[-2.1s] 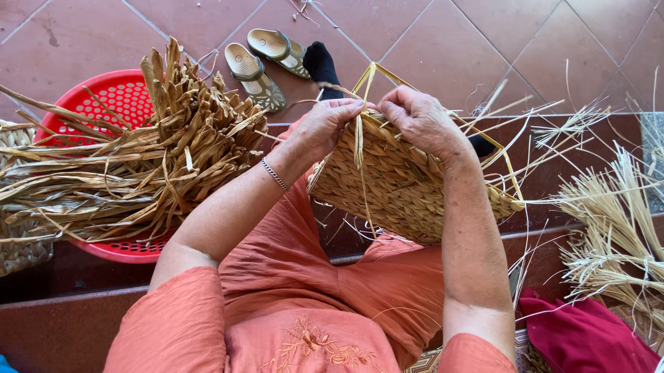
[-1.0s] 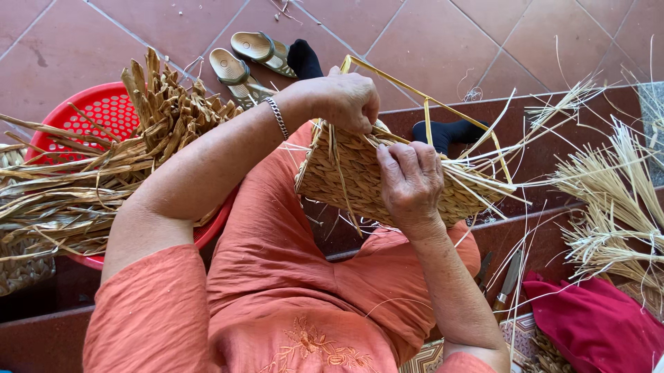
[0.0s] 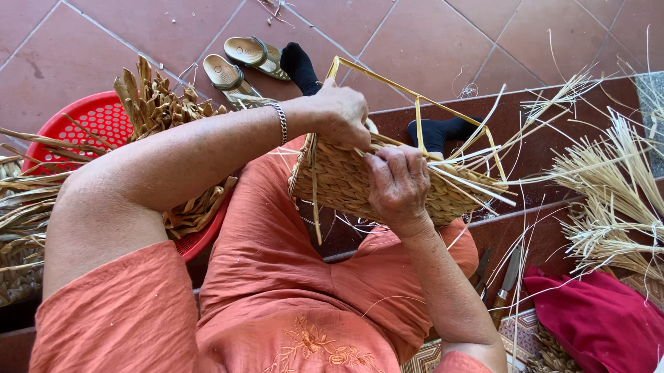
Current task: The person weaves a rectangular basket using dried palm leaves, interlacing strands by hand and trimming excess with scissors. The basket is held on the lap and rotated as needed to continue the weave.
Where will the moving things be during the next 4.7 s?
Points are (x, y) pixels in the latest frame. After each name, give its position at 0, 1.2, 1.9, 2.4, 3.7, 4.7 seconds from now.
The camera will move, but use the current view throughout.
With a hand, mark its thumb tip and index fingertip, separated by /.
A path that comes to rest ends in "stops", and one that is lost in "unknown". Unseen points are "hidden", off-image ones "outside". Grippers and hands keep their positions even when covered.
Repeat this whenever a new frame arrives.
woven rectangular basket: (386, 166) (387, 166) (376, 166) (376, 165) (381, 155) (386, 130)
dried palm leaf strand: (314, 171) (334, 95) (351, 34) (374, 58) (304, 119) (339, 175)
left hand: (361, 143)/(347, 133) (324, 126)/(330, 90) (328, 112)/(335, 103) (326, 93)/(334, 96) (297, 89)/(302, 83) (306, 149)/(308, 148)
right hand: (371, 160)/(370, 154) (367, 81)/(361, 89) outside/(372, 10) outside (362, 201)/(359, 197) (391, 184)/(402, 176)

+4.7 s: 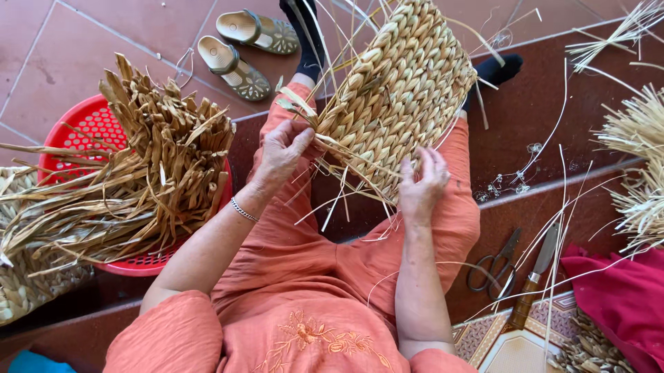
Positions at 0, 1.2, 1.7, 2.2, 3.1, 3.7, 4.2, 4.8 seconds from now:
dried palm leaf strand: (348, 155) (371, 171) (381, 169) (384, 152) (369, 128) (375, 130) (357, 112) (350, 127)
left hand: (309, 131)/(312, 130) (322, 138)/(314, 134) (334, 144)/(319, 129) (330, 135)/(327, 123) (334, 141)/(330, 142) (341, 143)/(339, 144) stops
right hand: (405, 161)/(418, 152) (344, 157)/(349, 151) (345, 160)/(349, 152) (354, 151)/(356, 144) (358, 147)/(353, 142) (362, 142)/(361, 133) (351, 144)/(355, 132) (344, 148)/(344, 139)

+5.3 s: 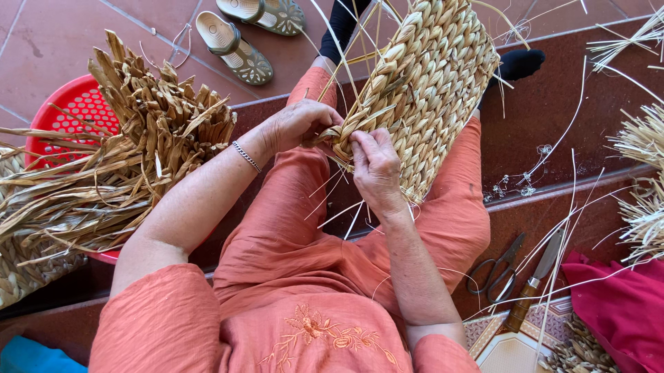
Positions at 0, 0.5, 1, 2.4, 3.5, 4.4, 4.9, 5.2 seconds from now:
woven rectangular basket: (417, 93) (421, 92) (424, 90) (421, 90) (423, 90) (427, 85) (428, 84) (423, 88)
dried palm leaf strand: (358, 122) (337, 135) (339, 133) (301, 129) (323, 142) (329, 142) (331, 141) (317, 141)
left hand: (331, 121)/(341, 128) (345, 133)/(351, 129) (350, 131)/(357, 126) (341, 89)/(335, 93) (349, 131)/(357, 127) (355, 132)/(364, 125) (359, 125)/(362, 125) (347, 104)/(348, 109)
right hand: (355, 142)/(353, 135) (358, 143)/(356, 136) (359, 140)/(359, 133) (375, 150)/(380, 141) (360, 138)/(361, 137) (362, 132)/(371, 120) (371, 133)/(374, 120) (361, 144)/(368, 132)

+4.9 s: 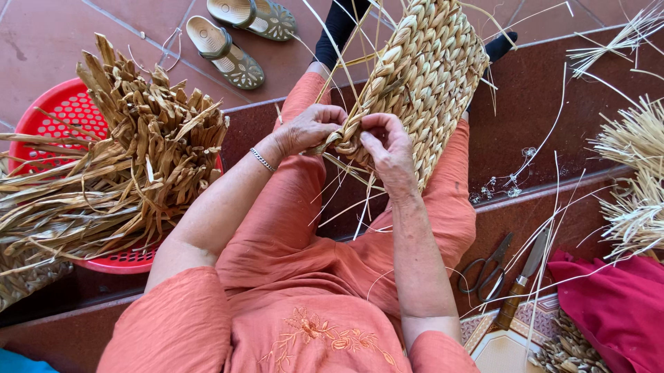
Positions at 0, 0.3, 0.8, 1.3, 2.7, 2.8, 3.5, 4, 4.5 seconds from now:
woven rectangular basket: (417, 89) (413, 93) (415, 93) (414, 91) (388, 91) (386, 90) (379, 100) stops
dried palm leaf strand: (324, 145) (309, 145) (329, 141) (321, 142) hidden hidden hidden hidden hidden
left hand: (350, 128)/(354, 128) (339, 108)/(339, 113) (334, 134)/(338, 120) (327, 155)/(323, 151) (329, 86)/(327, 109) (323, 88)/(326, 109) (308, 119)/(321, 130) (315, 95)/(313, 106) (327, 106)/(326, 111)
right hand: (362, 136)/(365, 124) (353, 148)/(360, 135) (345, 155)/(351, 134) (340, 154)/(351, 136) (419, 150)/(433, 142) (419, 152)/(432, 141) (428, 154)/(436, 149) (422, 165)/(433, 155) (422, 170)/(433, 161)

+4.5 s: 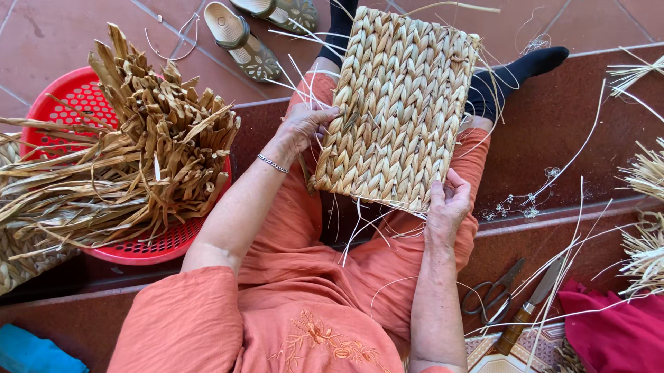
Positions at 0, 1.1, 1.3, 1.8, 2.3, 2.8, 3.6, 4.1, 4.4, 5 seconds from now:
left hand: (342, 106)/(341, 112) (338, 102)/(336, 105) (339, 84)/(338, 90) (348, 84)/(338, 87) (347, 74)/(342, 74) (350, 83)/(342, 86) (335, 104)/(337, 107) (341, 101)/(337, 102) (333, 111)/(333, 113) (312, 116)/(320, 118)
right hand: (436, 180)/(448, 172) (438, 175)/(449, 165) (438, 174)/(448, 165) (437, 174)/(448, 165) (436, 175)/(446, 166) (434, 175)/(443, 161) (433, 167)/(437, 158) (434, 162)/(438, 155) (436, 163)/(439, 154) (438, 191)/(443, 179)

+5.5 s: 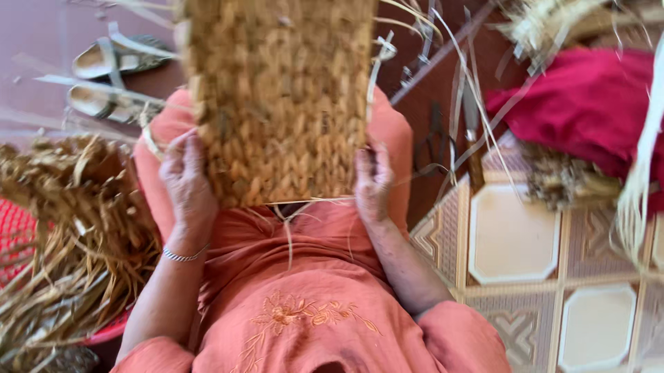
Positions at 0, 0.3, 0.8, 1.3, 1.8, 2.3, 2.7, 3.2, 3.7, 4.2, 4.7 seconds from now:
woven rectangular basket: (280, 98) (268, 85) (310, 80) (312, 93) (304, 108) (299, 110) (297, 108) (299, 97) stops
black scissors: (436, 147) (436, 147) (439, 138) (461, 155) (396, 198) (369, 192) (357, 187) (387, 177) (360, 164) (316, 183) (337, 173)
left hand: (192, 138)/(197, 131) (180, 127)/(190, 124) (206, 124)/(210, 122) (212, 180)/(211, 193) (328, 183)/(319, 176) (320, 178)/(316, 172) (318, 179)/(315, 173) (304, 202)/(309, 192) (277, 153)/(268, 151) (265, 165)/(260, 167) (166, 146)/(148, 139)
right hand: (360, 150)/(363, 135) (418, 138)/(418, 131) (439, 152)/(451, 141) (462, 161)/(460, 147) (380, 211)/(396, 168) (366, 211)/(362, 176) (354, 207)/(348, 173) (370, 202)/(391, 158) (352, 187)/(362, 143) (327, 204)/(307, 169) (342, 196)/(343, 152)

